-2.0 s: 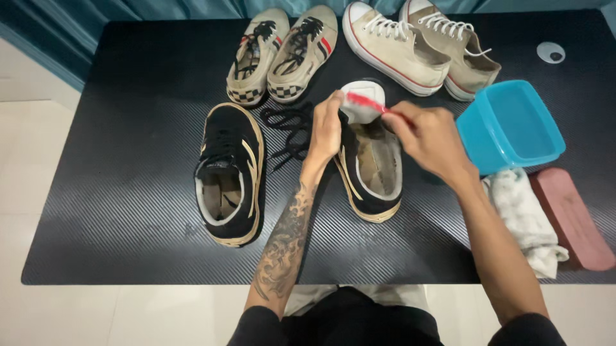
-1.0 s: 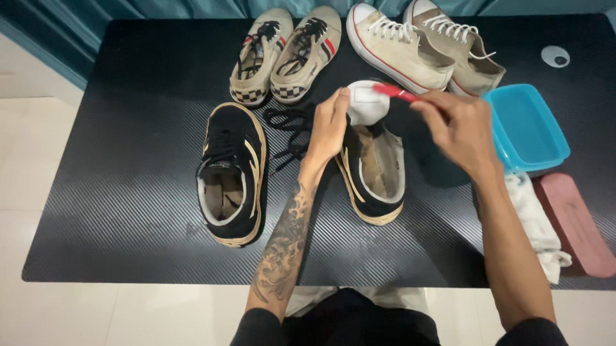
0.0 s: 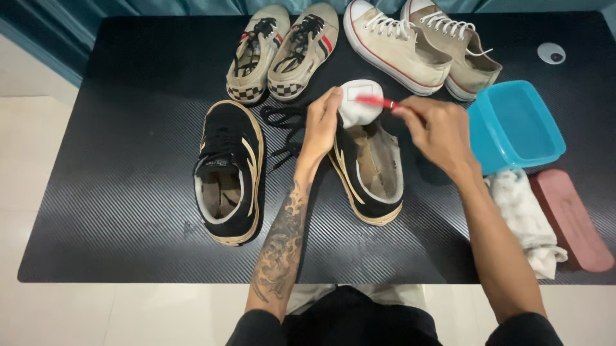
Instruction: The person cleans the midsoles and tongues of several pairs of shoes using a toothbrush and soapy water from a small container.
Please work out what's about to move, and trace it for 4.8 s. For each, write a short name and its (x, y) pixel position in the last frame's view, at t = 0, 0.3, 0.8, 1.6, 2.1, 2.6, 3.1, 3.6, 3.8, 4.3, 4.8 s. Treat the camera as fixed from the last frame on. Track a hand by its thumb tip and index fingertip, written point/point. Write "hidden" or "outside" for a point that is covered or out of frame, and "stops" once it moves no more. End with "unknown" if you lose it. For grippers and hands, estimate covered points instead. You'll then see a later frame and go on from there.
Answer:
red toothbrush: (385, 103) (389, 99) (376, 109) (376, 114) (384, 105) (379, 93) (395, 87) (405, 94) (389, 110) (399, 106) (408, 99)
left hand: (338, 94)/(347, 92) (338, 96)/(347, 109) (341, 91)/(352, 104) (337, 95)/(348, 102) (333, 96)/(345, 109) stops
right hand: (396, 109)/(394, 109) (397, 107)/(396, 106) (386, 114)/(385, 114) (385, 121)/(385, 120) (393, 112)/(393, 112) (387, 103)/(388, 104) (403, 99)/(405, 98) (410, 106)/(413, 108) (399, 122)/(399, 122) (403, 118)/(403, 120) (416, 111)/(415, 112)

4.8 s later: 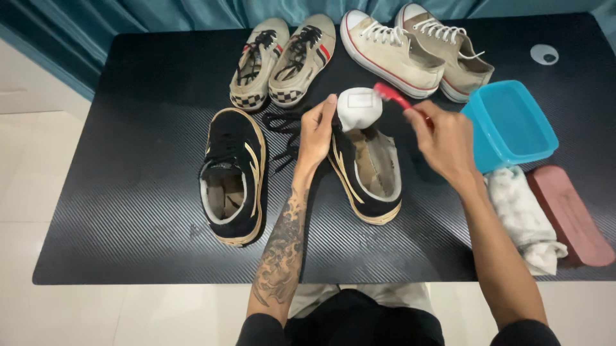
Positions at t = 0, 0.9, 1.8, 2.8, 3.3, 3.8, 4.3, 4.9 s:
red toothbrush: (401, 101) (382, 106) (380, 125) (389, 99) (392, 101) (396, 98) (397, 90) (386, 98)
right hand: (410, 112)/(409, 114) (387, 116)/(389, 118) (394, 124)/(396, 124) (404, 104)/(407, 100) (405, 105)/(407, 103) (408, 105)/(408, 102) (411, 98)/(411, 95) (395, 108)/(394, 107)

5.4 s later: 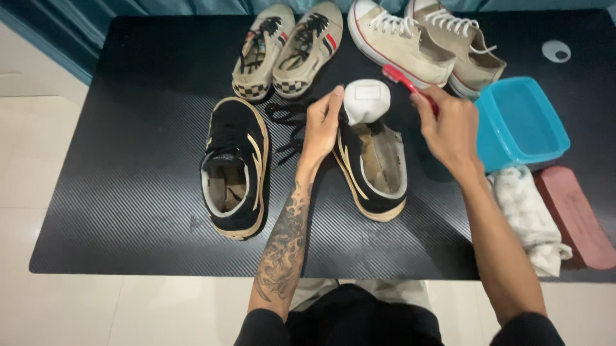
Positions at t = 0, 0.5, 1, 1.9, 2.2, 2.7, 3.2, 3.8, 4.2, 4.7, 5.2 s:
red toothbrush: (408, 85) (403, 88) (403, 86) (388, 94) (375, 110) (376, 102) (386, 87) (392, 112) (395, 107) (383, 100) (388, 85)
right hand: (416, 99)/(416, 100) (410, 99)/(413, 100) (405, 103)/(407, 107) (394, 106)/(395, 112) (383, 118)/(384, 119) (384, 112)/(387, 113) (392, 99)/(404, 107) (403, 123)/(400, 125) (403, 118)/(400, 122) (393, 111)/(390, 116) (396, 100)/(401, 106)

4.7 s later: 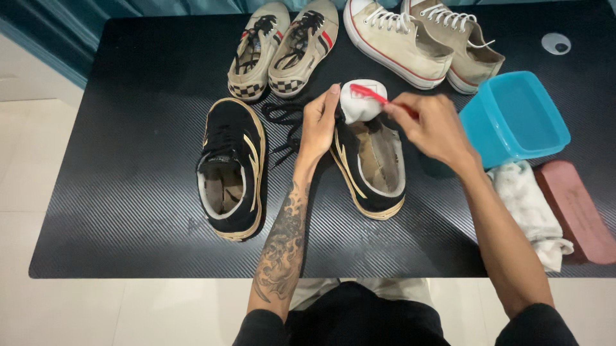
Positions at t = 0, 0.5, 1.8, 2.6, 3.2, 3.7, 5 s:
red toothbrush: (379, 98) (385, 82) (387, 90) (394, 108) (383, 104) (376, 106) (370, 99)
right hand: (389, 109)/(387, 114) (392, 97)/(398, 103) (394, 103)/(395, 110) (407, 120)/(402, 120) (394, 116)/(392, 115) (388, 114)/(390, 115) (385, 102)/(388, 102)

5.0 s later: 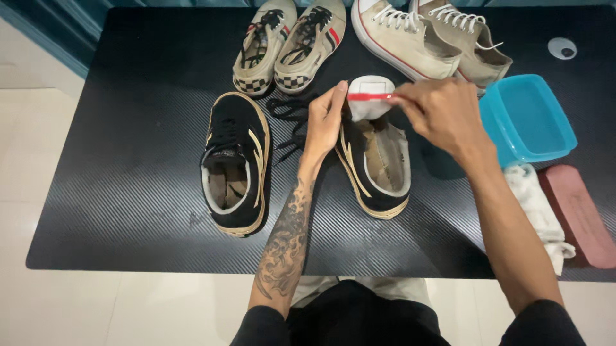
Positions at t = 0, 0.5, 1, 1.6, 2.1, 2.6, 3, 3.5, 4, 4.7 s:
red toothbrush: (377, 97) (372, 108) (390, 89) (404, 94) (522, 103) (513, 131) (558, 145) (546, 143) (471, 120) (398, 105)
left hand: (343, 86)/(356, 100) (339, 85)/(352, 104) (343, 85)/(355, 101) (340, 90)/(352, 102) (340, 87)/(347, 104) (344, 85)/(338, 110) (344, 85)/(338, 110) (342, 85)/(345, 103) (345, 81)/(343, 103) (344, 89)/(357, 97)
right hand: (393, 100)/(396, 101) (386, 110)/(389, 110) (404, 97)/(403, 99) (414, 107)/(412, 104) (536, 123)/(531, 128) (522, 129)/(538, 138) (564, 160)/(564, 171) (560, 162)/(555, 175) (492, 139)/(481, 135) (413, 116)/(407, 118)

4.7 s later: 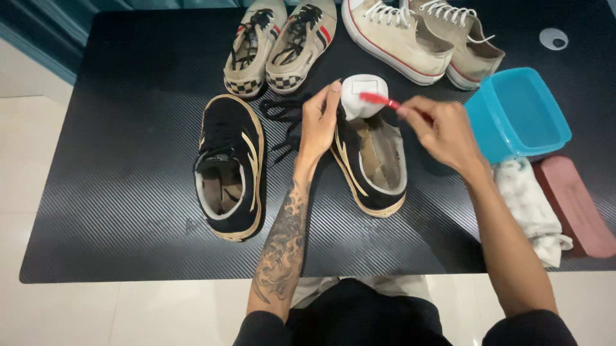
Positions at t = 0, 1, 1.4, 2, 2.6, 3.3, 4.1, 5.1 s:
red toothbrush: (389, 103) (381, 100) (388, 89) (383, 94) (384, 95) (390, 88) (398, 91) (402, 93)
right hand: (404, 113)/(399, 115) (393, 110)/(389, 114) (397, 101)/(395, 104) (396, 106)/(392, 109) (395, 105)/(393, 109) (400, 100)/(399, 106) (410, 101)/(407, 108) (414, 102)/(412, 106)

